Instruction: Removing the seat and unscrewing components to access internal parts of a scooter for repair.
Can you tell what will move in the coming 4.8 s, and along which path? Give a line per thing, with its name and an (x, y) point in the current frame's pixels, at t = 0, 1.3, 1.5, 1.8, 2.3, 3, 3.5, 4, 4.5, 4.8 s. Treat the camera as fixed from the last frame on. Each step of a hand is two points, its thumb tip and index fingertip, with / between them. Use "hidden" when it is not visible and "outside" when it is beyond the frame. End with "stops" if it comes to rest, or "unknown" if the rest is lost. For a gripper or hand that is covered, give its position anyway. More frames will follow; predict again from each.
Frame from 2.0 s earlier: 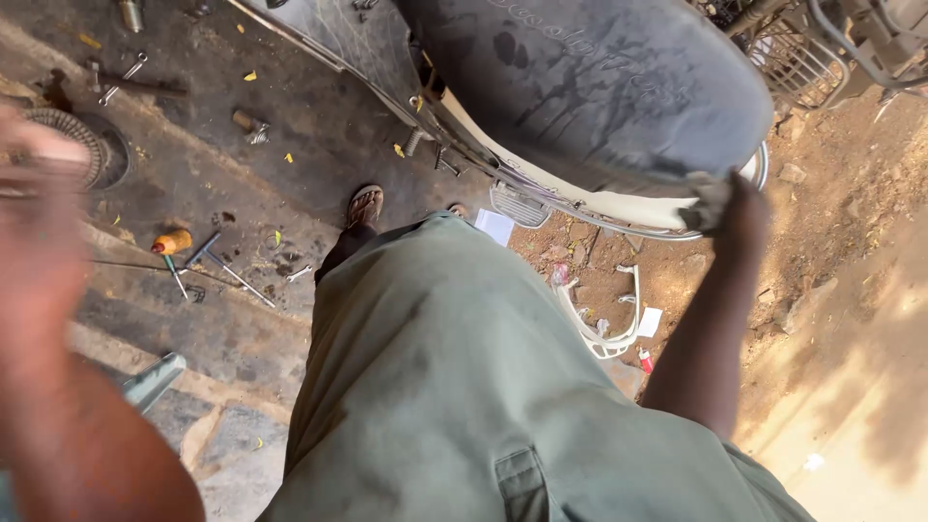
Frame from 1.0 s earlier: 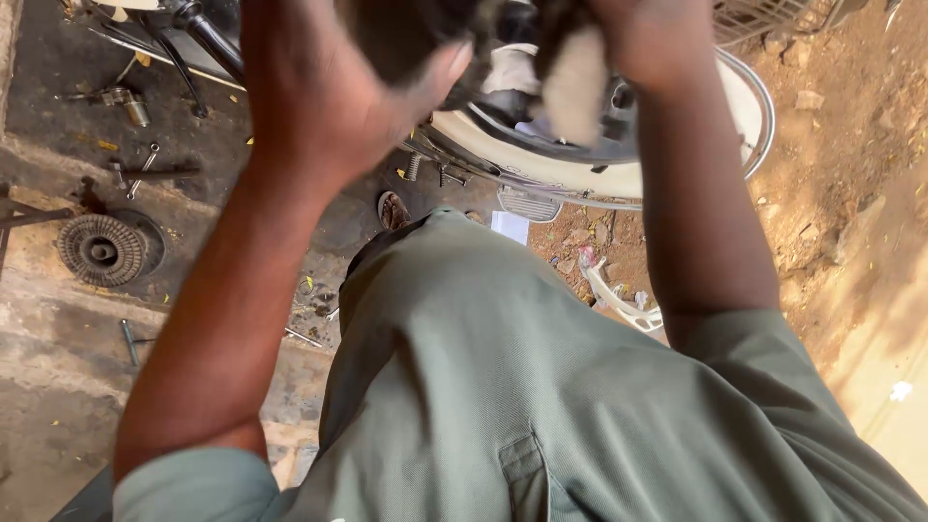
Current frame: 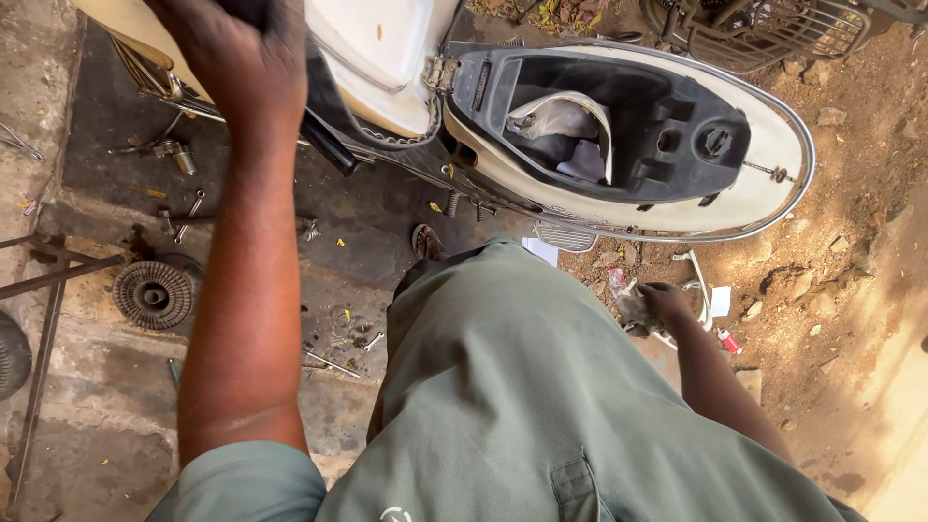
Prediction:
black scooter seat with white underside: (365, 61) (386, 86) stops
dirty grey rag: (635, 309) (357, 278) (344, 317) (339, 325) (386, 362) (391, 394) (387, 368) (408, 331) (497, 337) (521, 338)
left hand: outside (360, 262)/(360, 288) (348, 298)/(341, 310) (337, 310)/(333, 300) (395, 330)/(384, 340) (402, 365)/(393, 364) (398, 334)/(389, 336) (415, 297)/(409, 299) (502, 309)/(481, 311) (521, 311)/(512, 311)
right hand: (638, 286)/(637, 287) (558, 298)/(568, 278) (579, 318)/(588, 309) (624, 310)/(629, 309) (633, 313)/(634, 307) (623, 359)/(623, 358) (668, 278)/(663, 276) (740, 204)/(752, 197) (720, 159)/(722, 170) (737, 157)/(736, 162)

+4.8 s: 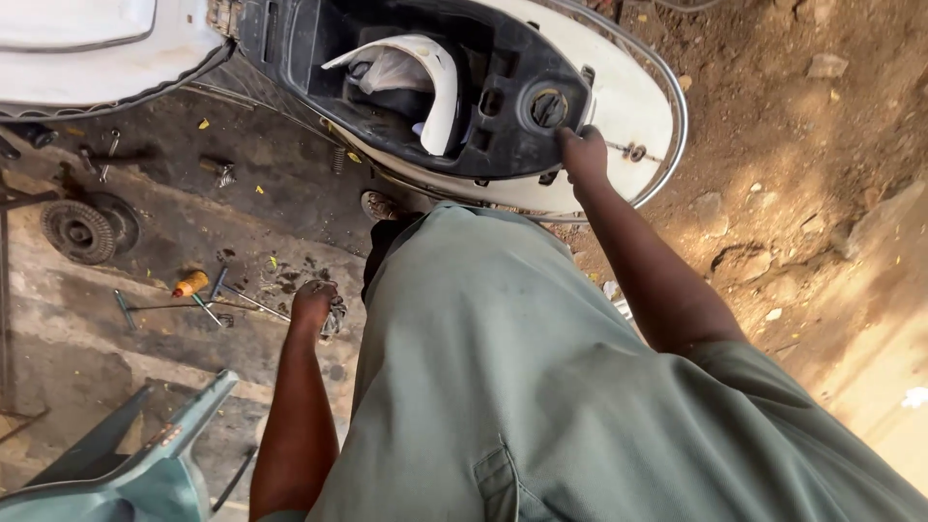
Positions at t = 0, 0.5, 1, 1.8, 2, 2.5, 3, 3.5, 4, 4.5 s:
dirty grey rag: (334, 315) (337, 176) (306, 113) (227, 133) (234, 221) (246, 412) (291, 439) (306, 470) (326, 470) (284, 446)
black plastic storage bin: (413, 84) (415, 96) (415, 86) (404, 68) (404, 102) (298, 245) (289, 315) (216, 343) (192, 252) (187, 211)
left hand: (333, 287)/(332, 285) (324, 141)/(317, 147) (290, 69)/(290, 68) (202, 80)/(217, 87) (202, 175)/(213, 173) (197, 393)/(203, 376) (256, 432)/(263, 433) (289, 460)/(295, 454) (307, 457)/(315, 457) (263, 432)/(264, 431)
right hand: (558, 132)/(569, 136) (558, 133)/(575, 136) (576, 138)/(585, 141) (651, 57)/(648, 67) (619, 36)/(622, 43) (401, 131)/(398, 83) (299, 230)/(302, 215) (232, 305)/(231, 283) (224, 239)/(233, 233) (191, 190)/(199, 181)

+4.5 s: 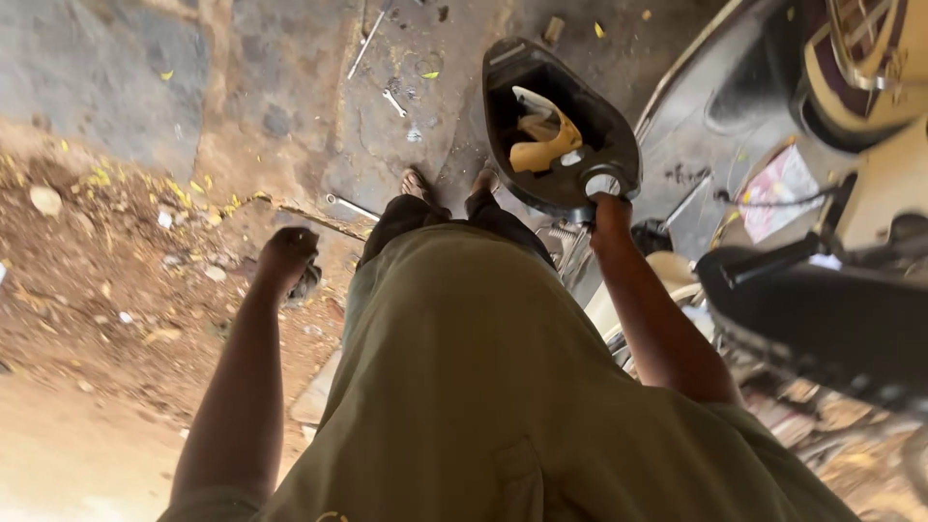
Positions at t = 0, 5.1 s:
black plastic storage bin: (558, 133) (255, 59)
left hand: (314, 249)/(307, 236) (298, 196)/(302, 208)

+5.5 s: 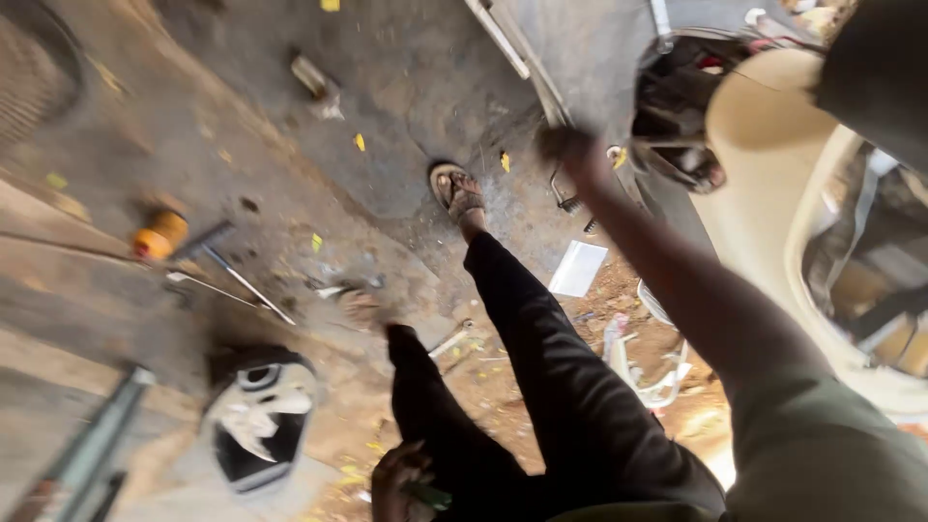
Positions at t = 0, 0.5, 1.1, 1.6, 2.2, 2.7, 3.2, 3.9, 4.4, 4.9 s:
dirty grey rag: hidden outside outside outside outside (915, 473) (876, 427) (886, 422) stops
green-handled screwdriver: (423, 494) outside outside outside outside outside (896, 391) stops
left hand: (409, 462)/(419, 443) outside outside outside outside outside (920, 390)/(900, 379) (926, 386)/(912, 379) (921, 385)/(907, 378) (916, 378)/(904, 372)
right hand: (566, 134)/(559, 127) outside outside outside outside outside outside outside stops

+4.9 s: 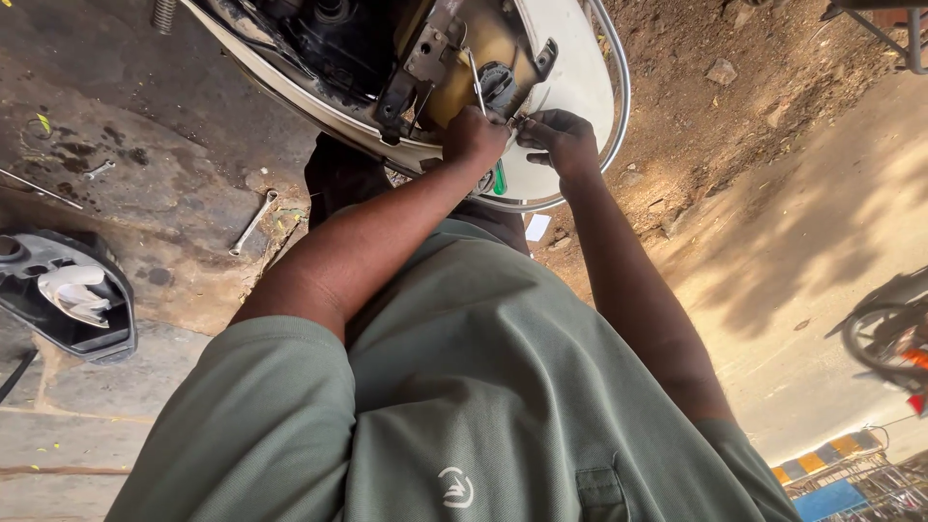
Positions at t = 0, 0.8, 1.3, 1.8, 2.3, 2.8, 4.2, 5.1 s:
right hand: (529, 123)/(527, 126) (524, 119)/(528, 120) (524, 125)/(522, 118) (515, 130)/(513, 121) stops

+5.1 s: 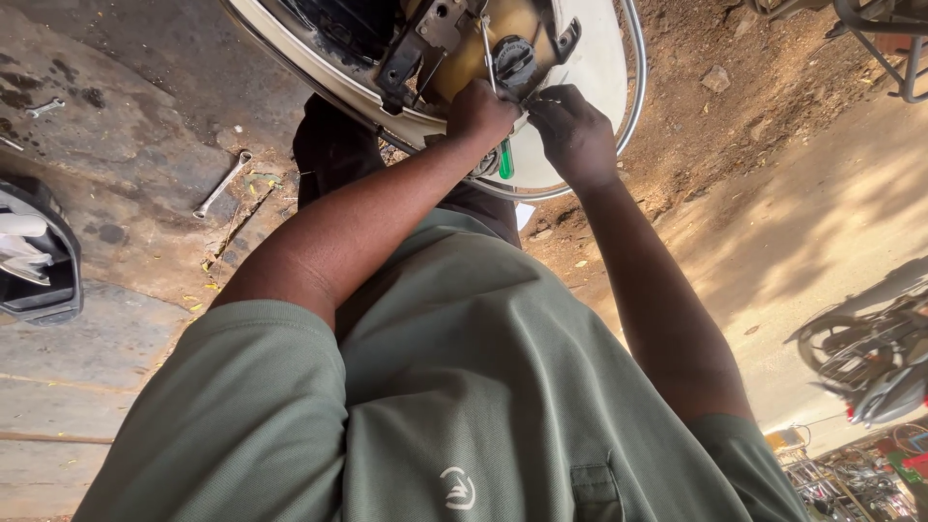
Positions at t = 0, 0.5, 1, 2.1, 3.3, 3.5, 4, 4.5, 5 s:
green-handled screwdriver: (499, 123) (499, 122) (497, 121) (502, 119) (554, 117) (557, 119) (546, 123) stops
thin metal latch cable with round end: (526, 104) (526, 105) (528, 104) (564, 137) hidden hidden hidden hidden hidden
right hand: (528, 115)/(532, 107) (530, 111)/(534, 103) (531, 114)/(540, 96) (515, 150)/(510, 158) (543, 112)/(557, 117) (543, 115)/(543, 119) (532, 120)/(543, 114) stops

